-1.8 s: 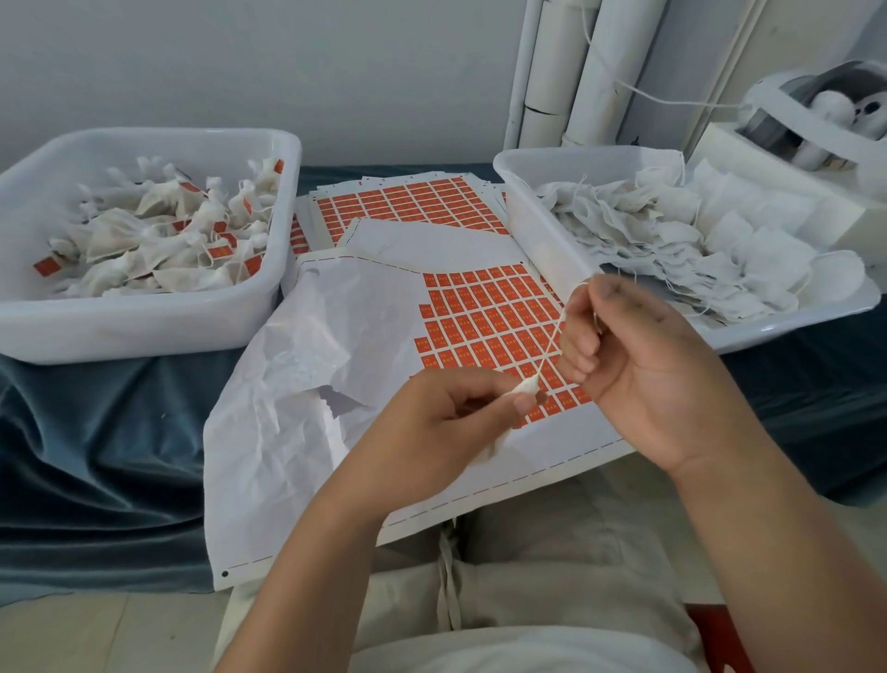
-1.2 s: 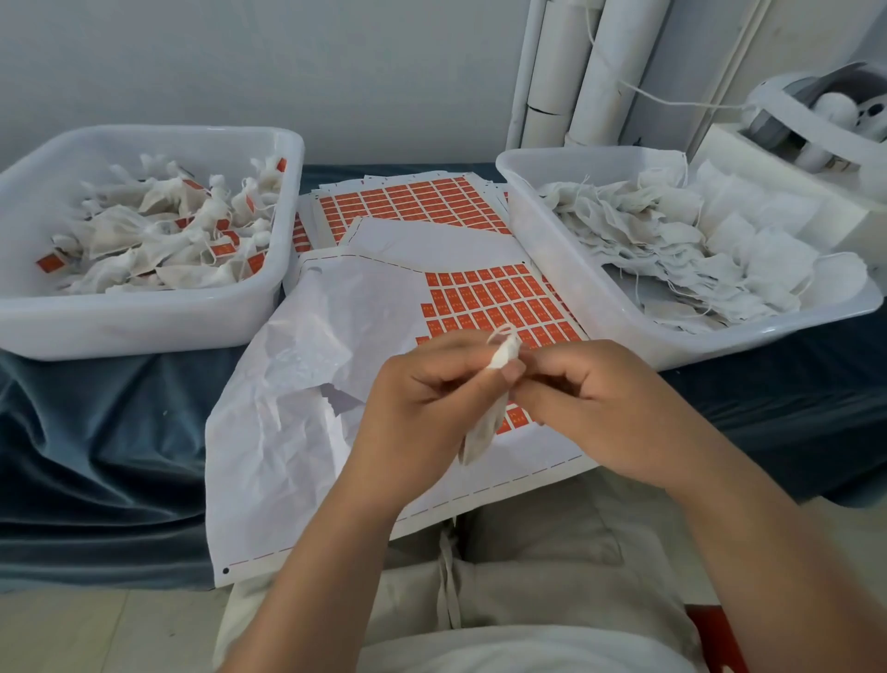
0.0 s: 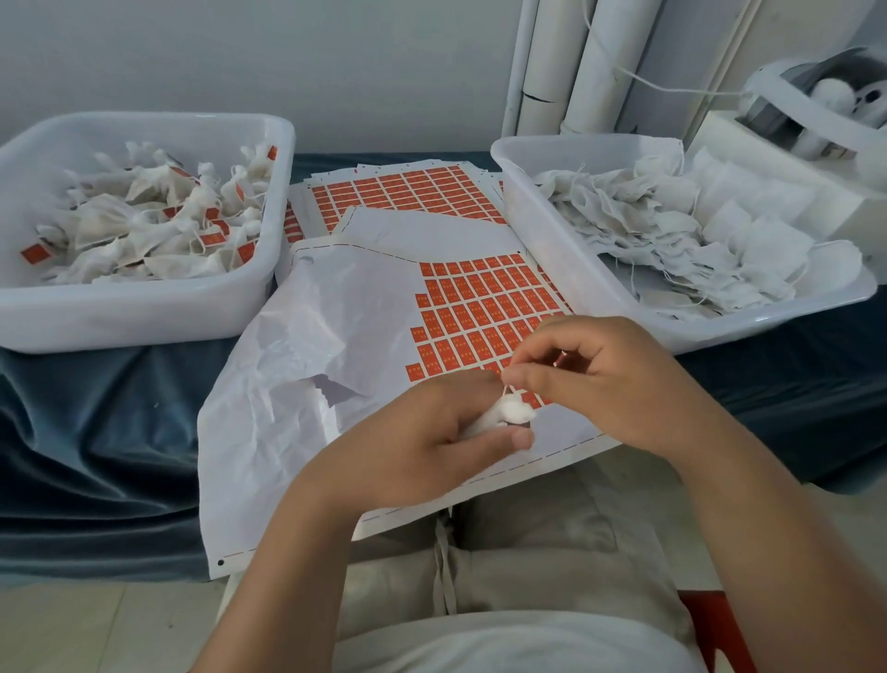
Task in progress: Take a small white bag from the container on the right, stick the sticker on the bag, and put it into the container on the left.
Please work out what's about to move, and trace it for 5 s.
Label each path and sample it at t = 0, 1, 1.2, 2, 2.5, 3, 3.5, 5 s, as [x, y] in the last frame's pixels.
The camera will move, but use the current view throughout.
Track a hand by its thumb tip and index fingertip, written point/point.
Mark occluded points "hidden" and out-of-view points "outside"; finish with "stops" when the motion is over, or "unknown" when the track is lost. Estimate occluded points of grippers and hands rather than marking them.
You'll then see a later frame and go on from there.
small white drawstring bag: [499, 415] [443, 428] [439, 438] [440, 434] [442, 429] [452, 425] [496, 405] [473, 402]
left hand: [527, 425]/[509, 443] [488, 361]/[489, 412] [487, 370]/[489, 420] [485, 366]/[486, 411] [487, 353]/[489, 400] [488, 349]/[510, 398] [505, 340]/[508, 366] [481, 333]/[493, 339]
right hand: [504, 378]/[506, 384] [505, 372]/[480, 392] [509, 385]/[491, 414] [503, 379]/[501, 384] [515, 361]/[512, 375] [517, 361]/[527, 393] [529, 371]/[524, 386] [558, 335]/[552, 342]

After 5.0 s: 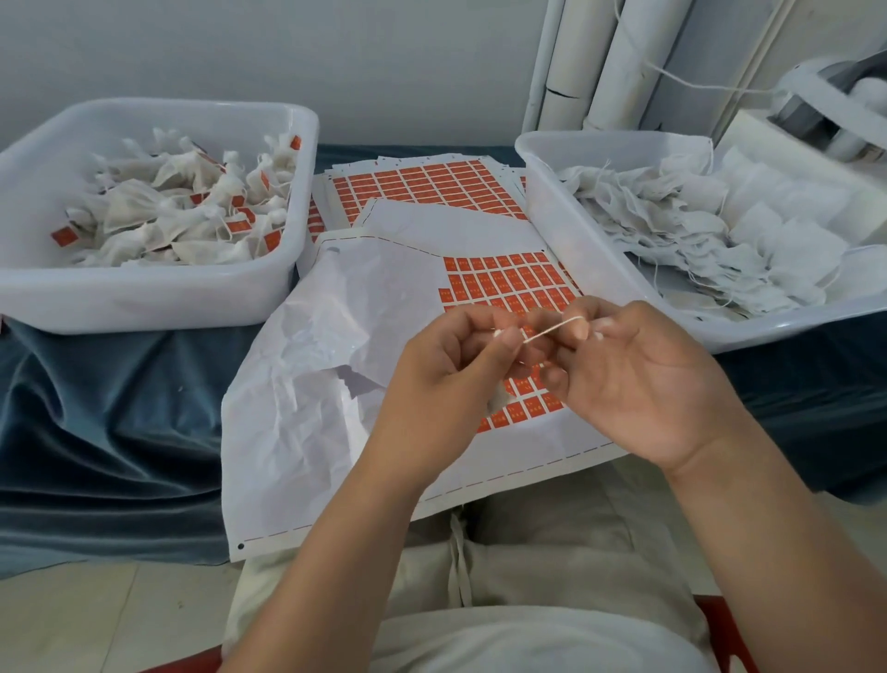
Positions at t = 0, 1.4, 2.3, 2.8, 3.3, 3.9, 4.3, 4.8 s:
small white drawstring bag: [499, 395] [503, 545] [503, 548] [505, 624] [515, 411] [527, 470] [529, 465] [521, 469]
orange sticker: hidden hidden [485, 392] [456, 337] [499, 321] [542, 351] [545, 352] [556, 354]
crumpled sheet of orange stickers: [409, 364] [433, 360] [430, 361] [411, 379] stops
left hand: [509, 327]/[520, 334] [490, 400]/[491, 403] [485, 368]/[479, 386] [434, 317]/[447, 324] [468, 315]/[503, 316] [513, 328]/[542, 353] [509, 331]/[536, 355] [518, 326]/[544, 354]
right hand: [592, 331]/[583, 338] [492, 428]/[511, 453] [494, 440]/[512, 464] [447, 530]/[428, 565] [522, 358]/[521, 405] [543, 321]/[523, 334] [546, 319]/[559, 374] [560, 305]/[538, 339]

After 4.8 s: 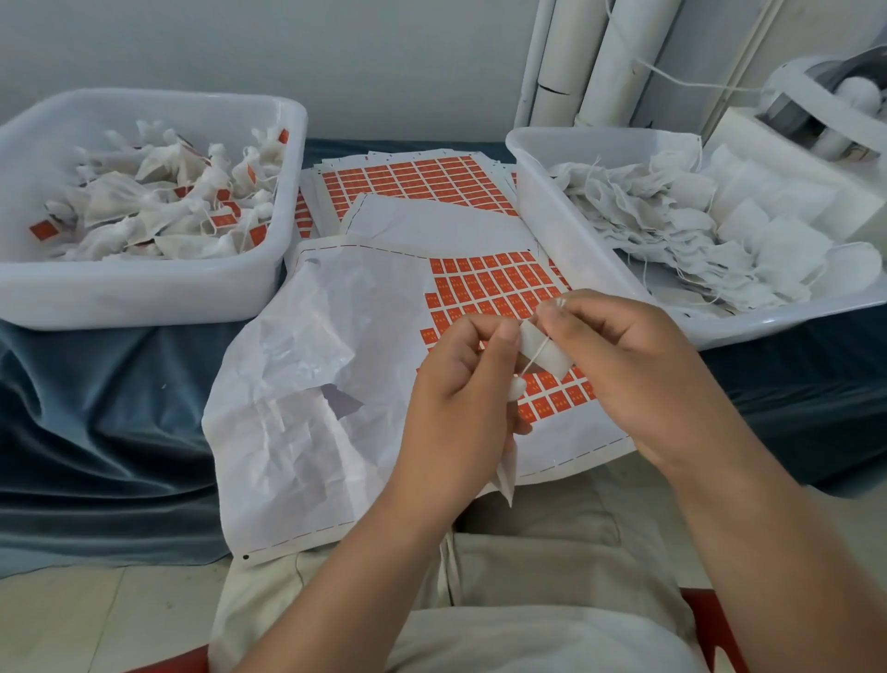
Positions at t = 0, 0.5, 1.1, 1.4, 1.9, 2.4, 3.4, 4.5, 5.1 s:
small white drawstring bag: [507, 465] [479, 460] [475, 462] [481, 443] [461, 441] [373, 336] hidden hidden hidden
small white drawstring bag: hidden hidden hidden hidden hidden hidden hidden [691, 289] [699, 239]
orange sticker: [543, 350] [543, 355] [550, 364] [533, 347] [511, 338] [371, 232] hidden hidden hidden
left hand: [505, 321]/[531, 350] [526, 339]/[556, 369] [539, 346]/[556, 366] [519, 328]/[534, 348] [505, 316]/[514, 328] [352, 224]/[364, 232] [167, 44]/[216, 79] [513, 354]/[513, 382] [522, 363]/[526, 383]
right hand: [547, 301]/[525, 335] [550, 302]/[525, 340] [550, 300]/[510, 332] [546, 292]/[501, 303] [517, 329]/[501, 355] [521, 332]/[503, 379] [659, 217]/[651, 217] [685, 277]/[690, 280] [727, 189]/[724, 199]

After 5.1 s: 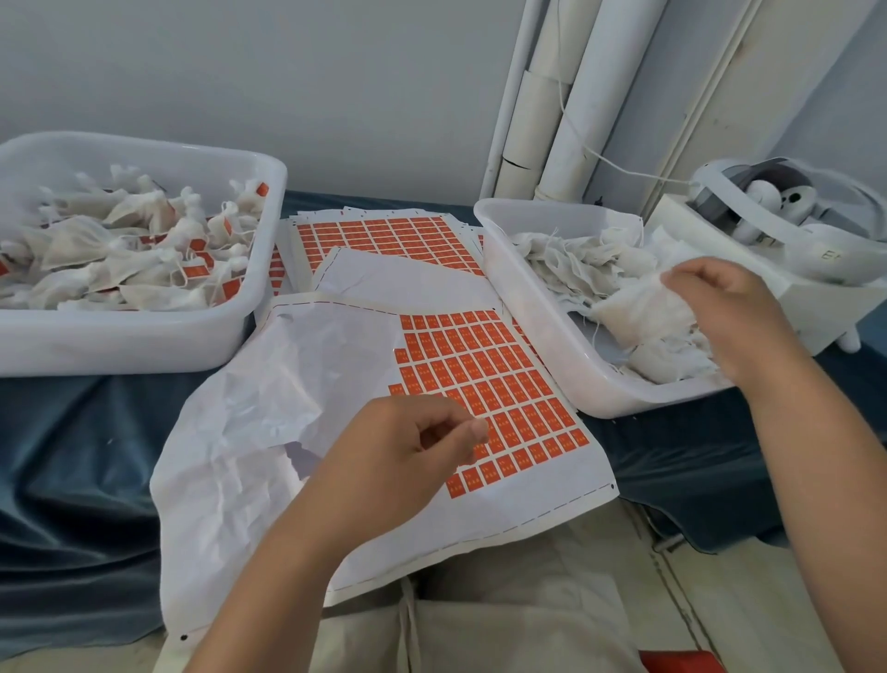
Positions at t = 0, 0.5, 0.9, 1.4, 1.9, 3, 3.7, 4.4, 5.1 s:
small white drawstring bag: [643, 311] [549, 416] [483, 424] [461, 418] [441, 426] [459, 459] [447, 414] [477, 492] [439, 468]
left hand: [488, 427]/[491, 445] [539, 425]/[483, 342] [483, 406]/[479, 416] [496, 410]/[499, 421] [490, 404]/[489, 445] [478, 451]/[492, 457] [459, 392]/[475, 412] [509, 514]/[497, 513] [467, 413]/[481, 474]
right hand: [665, 271]/[663, 279] [540, 356]/[519, 350] [516, 395]/[519, 434] [504, 380]/[506, 440] [511, 390]/[552, 427] [540, 352]/[517, 375] [476, 419]/[472, 434] [475, 453]/[488, 453] [487, 421]/[478, 450]

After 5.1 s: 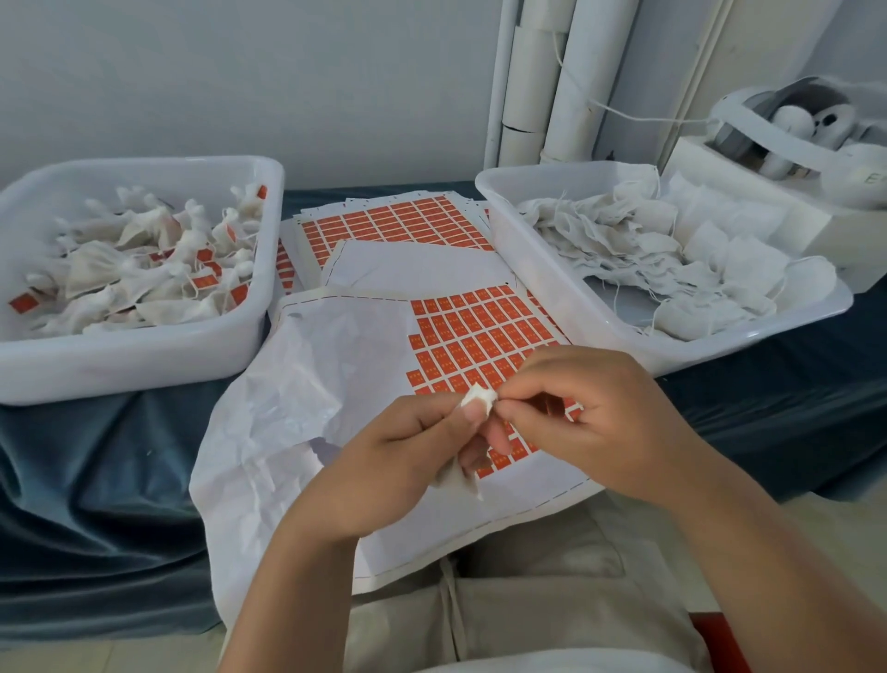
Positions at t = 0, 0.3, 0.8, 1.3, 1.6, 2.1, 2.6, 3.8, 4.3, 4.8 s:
small white drawstring bag: [459, 451] [444, 466] [441, 461] [448, 441] [454, 424] [443, 407] [466, 429] [534, 656] [506, 558] [509, 556]
crumpled sheet of orange stickers: [396, 423] [396, 423] [396, 423] [396, 423] [396, 423] [396, 423] [396, 423] [396, 423] [398, 405] [394, 405]
left hand: [482, 393]/[501, 453] [473, 394]/[478, 447] [471, 388]/[471, 437] [461, 363]/[479, 414] [443, 347]/[476, 374] [435, 347]/[415, 308] [466, 376]/[462, 362] [486, 445]/[475, 409] [493, 431]/[486, 422] [446, 386]/[443, 415]
right hand: [503, 399]/[497, 429] [490, 406]/[479, 435] [489, 397]/[480, 413] [509, 394]/[505, 403] [497, 393]/[493, 409] [508, 365]/[501, 370] [507, 363]/[506, 368] [478, 510]/[483, 539] [501, 448]/[514, 470] [501, 458]/[532, 508]

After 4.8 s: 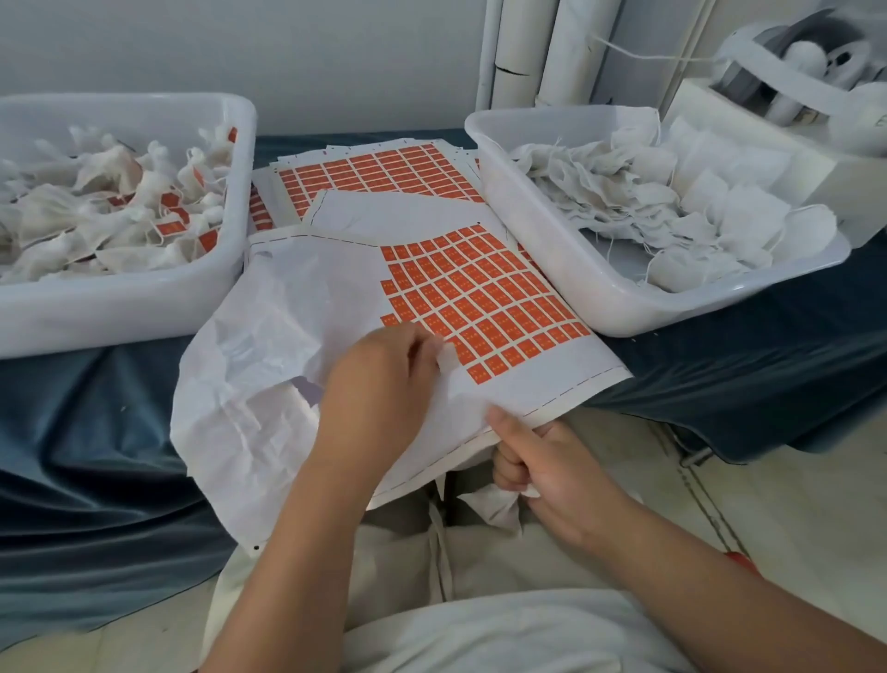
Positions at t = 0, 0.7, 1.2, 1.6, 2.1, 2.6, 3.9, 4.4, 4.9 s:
small white drawstring bag: [495, 505] [452, 425] [471, 410] [493, 396] [491, 394] [497, 390] [473, 398] [452, 394] [454, 398]
orange sticker: [446, 358] [434, 299] [458, 303] [473, 309] [486, 318] [500, 322] [504, 341] [484, 328] [475, 329]
crumpled sheet of orange stickers: [378, 358] [376, 388] stops
left hand: [433, 339]/[429, 368] [403, 305]/[437, 303] [430, 305]/[466, 302] [454, 316]/[489, 311] [468, 317]/[489, 325] [483, 319]/[500, 324] [491, 323]/[494, 326] [468, 322]/[473, 321] [459, 320]/[470, 328]
right hand: [489, 410]/[519, 459] [465, 360]/[436, 316] [463, 334]/[457, 331] [484, 302]/[472, 301] [496, 291]/[483, 284] [491, 296]/[480, 293] [502, 295]/[490, 295] [463, 336]/[450, 336] [480, 322]/[453, 344]

